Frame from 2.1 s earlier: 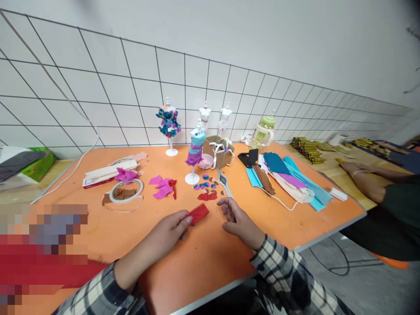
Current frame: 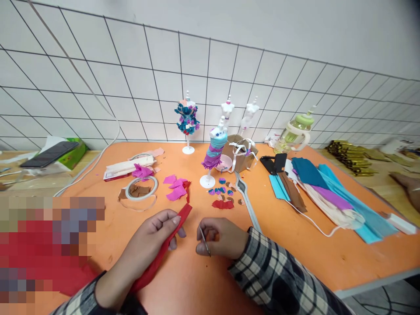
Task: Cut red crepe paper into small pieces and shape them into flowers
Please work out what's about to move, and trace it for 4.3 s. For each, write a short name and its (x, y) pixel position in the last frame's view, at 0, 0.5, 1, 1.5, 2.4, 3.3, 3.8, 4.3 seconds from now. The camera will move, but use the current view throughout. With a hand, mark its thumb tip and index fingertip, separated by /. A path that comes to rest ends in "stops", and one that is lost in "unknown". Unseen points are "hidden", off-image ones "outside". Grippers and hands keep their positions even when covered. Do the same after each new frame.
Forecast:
small silver scissors: (205, 242) (204, 250) (206, 252) (205, 248) (205, 249) (203, 248) (202, 250) (210, 236)
long red crepe paper sheet: (160, 255) (156, 275) (157, 277) (156, 276) (157, 277) (157, 277) (157, 278) (155, 282)
left hand: (185, 217)/(179, 227) (195, 231)/(188, 236) (197, 233)/(192, 240) (197, 233)/(190, 242) (197, 237)/(187, 246) (197, 237)/(187, 248) (199, 241)/(188, 251) (198, 234)/(190, 242)
right hand: (193, 255)/(199, 242) (196, 267)/(201, 256) (198, 267)/(204, 257) (198, 269)/(203, 258) (197, 270)/(200, 260) (194, 270)/(195, 260) (196, 273)/(196, 262) (204, 259)/(208, 238)

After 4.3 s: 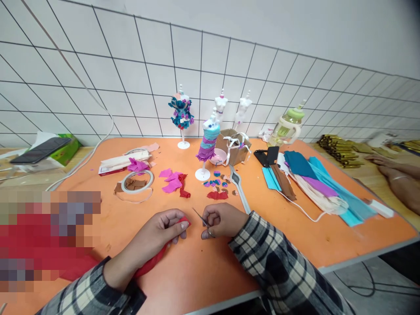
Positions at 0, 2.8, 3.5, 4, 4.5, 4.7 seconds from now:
small silver scissors: (205, 223) (195, 218) stops
long red crepe paper sheet: (152, 262) hidden (312, 199) stops
short red crepe paper strip: (185, 193) (185, 193) (187, 190) (181, 195) (176, 199) (176, 199)
left hand: (192, 221)/(186, 229) (179, 220)/(183, 219) (170, 198)/(173, 195) (175, 196)/(178, 199) (179, 202)/(179, 196) (176, 205)/(179, 197)

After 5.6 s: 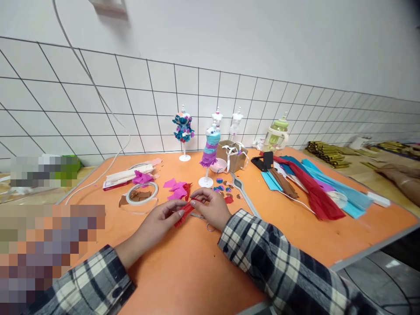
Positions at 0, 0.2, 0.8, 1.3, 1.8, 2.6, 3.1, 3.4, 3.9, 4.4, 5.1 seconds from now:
small silver scissors: (202, 220) (202, 220) (202, 217) (203, 218) (196, 222) (193, 220) (190, 227) (190, 226) (191, 226) (192, 227) (192, 231)
short red crepe paper strip: (184, 213) (186, 212) (176, 198) (172, 196) (170, 200) (168, 198) (176, 207) (175, 210) (180, 215) (180, 216) (181, 222)
left hand: (188, 213)/(188, 211) (185, 215)/(183, 218) (173, 207)/(172, 200) (170, 206)/(169, 196) (171, 206)/(169, 195) (170, 204)/(166, 192) (178, 209)/(177, 195) (180, 209)/(178, 192) (182, 214)/(180, 192) (179, 214)/(184, 204) (179, 224)/(177, 231)
right hand: (190, 204)/(190, 201) (192, 201)/(190, 196) (209, 221)/(203, 217) (210, 222)/(207, 221) (205, 223)/(203, 225) (193, 232)/(193, 225) (179, 244)/(186, 244) (180, 237)/(184, 249) (181, 235)/(184, 245) (185, 243)/(185, 247) (192, 246)/(187, 253)

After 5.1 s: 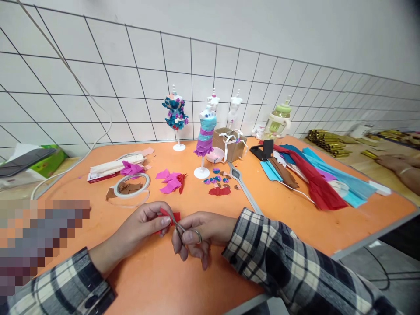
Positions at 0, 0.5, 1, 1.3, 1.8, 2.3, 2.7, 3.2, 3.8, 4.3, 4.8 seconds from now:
short red crepe paper strip: (171, 216) (170, 219) (170, 220) (169, 222) (170, 226) stops
left hand: (169, 218)/(168, 225) (170, 221)/(166, 229) (170, 223)/(165, 230) (172, 226)/(166, 233) (171, 233)/(163, 238) (172, 236)/(161, 241) (172, 237)/(163, 241) (173, 236)/(164, 240) (175, 239)/(164, 241) (175, 239)/(165, 242) (177, 236)/(175, 241)
right hand: (181, 245)/(178, 250) (182, 245)/(183, 247) (181, 247)/(183, 248) (182, 244)/(179, 251) (182, 249)/(180, 255) (181, 251)/(180, 257) (179, 253)/(180, 256) (178, 251)/(177, 257) (179, 247)/(179, 255) (179, 250)/(181, 253) (179, 234)/(178, 241)

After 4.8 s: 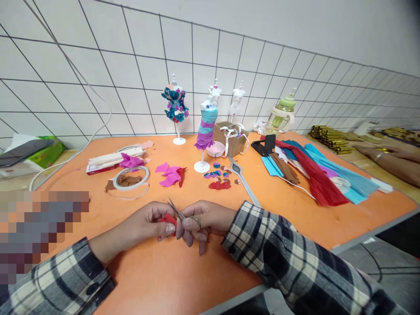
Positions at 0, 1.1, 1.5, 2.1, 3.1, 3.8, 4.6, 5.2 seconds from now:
small silver scissors: (182, 217) (194, 191) (197, 187) (193, 205) (185, 218) (185, 222) (186, 225) (187, 229)
short red crepe paper strip: (168, 221) (173, 208) (180, 204) (164, 189) (169, 203) (173, 209) (171, 218) (170, 219)
left hand: (176, 229)/(174, 233) (185, 209)/(179, 188) (186, 210)/(182, 204) (167, 193)/(165, 186) (169, 206)/(177, 186) (175, 214)/(171, 220) (177, 223)/(167, 230) (179, 225)/(168, 231)
right hand: (178, 226)/(177, 233) (184, 201)/(188, 196) (186, 199)/(193, 193) (177, 211)/(184, 218) (175, 233)/(172, 236) (180, 237)/(170, 249) (179, 237)/(176, 250) (176, 248)/(179, 251)

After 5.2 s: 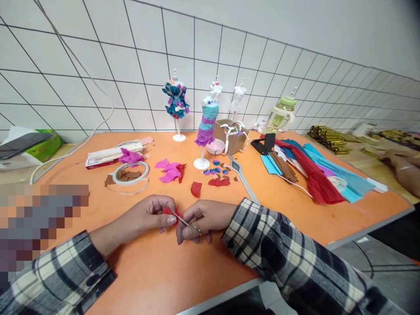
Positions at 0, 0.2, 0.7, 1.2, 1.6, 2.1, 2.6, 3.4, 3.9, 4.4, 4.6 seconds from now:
small silver scissors: (186, 223) (186, 223) (185, 224) (183, 225) (185, 222) (193, 192) (205, 175) (194, 192) (206, 179) (190, 214) (189, 215)
short red crepe paper strip: (169, 214) (169, 214) (170, 216) (171, 218) (171, 216) (172, 210) (168, 203) (178, 204) (179, 193) (171, 191) (173, 194)
small red crepe paper square: hidden hidden hidden hidden hidden (183, 209) (188, 189) (188, 193) (188, 197) stops
left hand: (178, 219)/(167, 225) (178, 221)/(167, 226) (179, 224)/(170, 226) (181, 227)/(169, 228) (178, 224)/(172, 227) (177, 216)/(176, 217) (175, 209)/(178, 200) (186, 209)/(184, 197) (179, 203)/(177, 198) (175, 201)/(174, 187) (177, 203)/(177, 190)
right hand: (176, 241)/(177, 244) (177, 240)/(178, 245) (176, 242)/(176, 246) (175, 247)/(175, 247) (176, 239)/(178, 238) (176, 212)/(189, 200) (195, 190)/(202, 186) (177, 207)/(191, 196) (192, 181)/(198, 180) (177, 236)/(189, 235) (175, 238)/(188, 236)

